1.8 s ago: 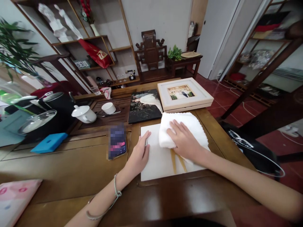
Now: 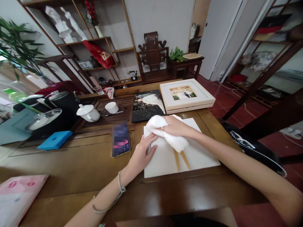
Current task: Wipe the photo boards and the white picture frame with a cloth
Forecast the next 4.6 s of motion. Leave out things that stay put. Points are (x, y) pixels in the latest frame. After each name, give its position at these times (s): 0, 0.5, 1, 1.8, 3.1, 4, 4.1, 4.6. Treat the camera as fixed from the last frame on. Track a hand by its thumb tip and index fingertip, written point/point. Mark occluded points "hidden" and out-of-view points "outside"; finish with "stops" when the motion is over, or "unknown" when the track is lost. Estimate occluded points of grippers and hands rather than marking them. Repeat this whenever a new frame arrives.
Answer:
white cloth: (167, 131) (191, 130) (206, 155) (195, 134) (179, 167) (176, 132) (177, 129) (177, 149)
left hand: (156, 146)/(159, 139) (156, 145)/(159, 140) (156, 145)/(160, 140) (156, 146)/(159, 140) (148, 142)/(153, 133) (149, 142)/(152, 131) (150, 142)/(153, 132) (152, 144)/(158, 135)
right hand: (161, 128)/(156, 128) (189, 130)/(178, 120) (206, 153)/(188, 139) (193, 134)/(182, 124) (179, 191)/(160, 173) (174, 145)/(164, 134) (171, 140)/(163, 130) (185, 163)/(166, 154)

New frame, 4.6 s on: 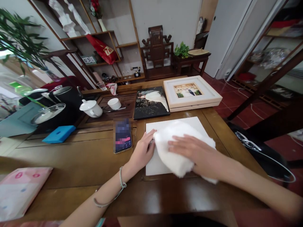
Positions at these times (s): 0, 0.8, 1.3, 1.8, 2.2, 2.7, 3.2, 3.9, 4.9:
white cloth: (180, 148) (191, 141) (210, 166) (193, 136) (204, 158) (199, 135) (212, 168) (181, 158) (187, 143)
right hand: (188, 162)/(168, 153) (199, 153)/(182, 135) (217, 185)/(195, 156) (190, 143)/(174, 124) (209, 178)/(179, 149) (195, 143)/(180, 126) (218, 173)/(186, 152) (178, 182)/(160, 159) (183, 152)/(172, 151)

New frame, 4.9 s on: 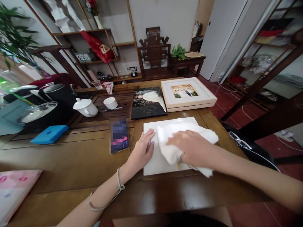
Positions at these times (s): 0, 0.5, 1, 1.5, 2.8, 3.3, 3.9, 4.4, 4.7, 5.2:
white cloth: (185, 143) (163, 127) (205, 157) (191, 127) (210, 157) (185, 148) (179, 132) (186, 161) (177, 128) (185, 155)
left hand: (153, 142)/(158, 134) (154, 141)/(159, 137) (154, 142)/(158, 137) (154, 142)/(158, 138) (154, 142)/(158, 138) (153, 142)/(158, 138) (153, 143)/(156, 133) (151, 141)/(152, 130) (150, 141)/(151, 128) (151, 141)/(154, 129)
right hand: (181, 152)/(170, 150) (161, 130)/(152, 129) (209, 171)/(183, 150) (191, 135)/(176, 122) (210, 150)/(194, 148) (180, 171)/(164, 151) (174, 139)/(163, 130) (206, 172)/(175, 170) (176, 137)/(162, 130) (204, 169)/(175, 166)

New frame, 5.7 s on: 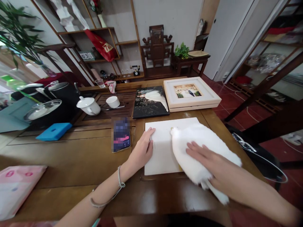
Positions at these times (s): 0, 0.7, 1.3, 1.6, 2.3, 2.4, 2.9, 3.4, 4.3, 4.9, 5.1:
white cloth: (203, 154) (193, 128) (198, 150) (209, 139) (206, 134) (212, 131) (200, 143) (201, 152) (203, 154) (182, 158) (181, 152)
right hand: (216, 174)/(184, 152) (193, 138)/(179, 123) (205, 156)/(185, 142) (220, 136)/(210, 138) (220, 143)/(204, 132) (223, 135)/(210, 129) (210, 157)/(192, 145) (212, 170)/(186, 145) (218, 172)/(186, 149) (182, 181)/(162, 158) (194, 170)/(166, 154)

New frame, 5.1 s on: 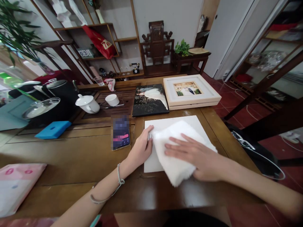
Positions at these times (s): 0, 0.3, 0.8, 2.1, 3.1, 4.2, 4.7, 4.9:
white cloth: (180, 150) (175, 128) (177, 154) (176, 126) (180, 139) (206, 118) (201, 132) (202, 132)
left hand: (151, 139)/(154, 127) (150, 137)/(153, 126) (150, 134)/(154, 126) (152, 139)/(158, 134) (152, 139)/(156, 130) stops
right hand: (193, 167)/(165, 152) (172, 142)/(161, 127) (169, 173)/(158, 152) (184, 134)/(167, 129) (192, 151)/(168, 141) (223, 127)/(208, 121) (210, 152)/(196, 136) (201, 147)/(187, 130)

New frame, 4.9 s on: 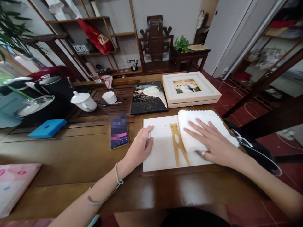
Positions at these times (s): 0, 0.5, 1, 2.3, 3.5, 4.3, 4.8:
white cloth: (202, 130) (199, 133) (198, 130) (202, 130) (191, 153) (197, 124) (195, 139)
right hand: (200, 145)/(187, 128) (195, 150)/(183, 132) (192, 144)/(181, 130) (207, 143)/(187, 128) (194, 186)/(173, 161) (192, 136)/(179, 123) (200, 156)/(179, 139)

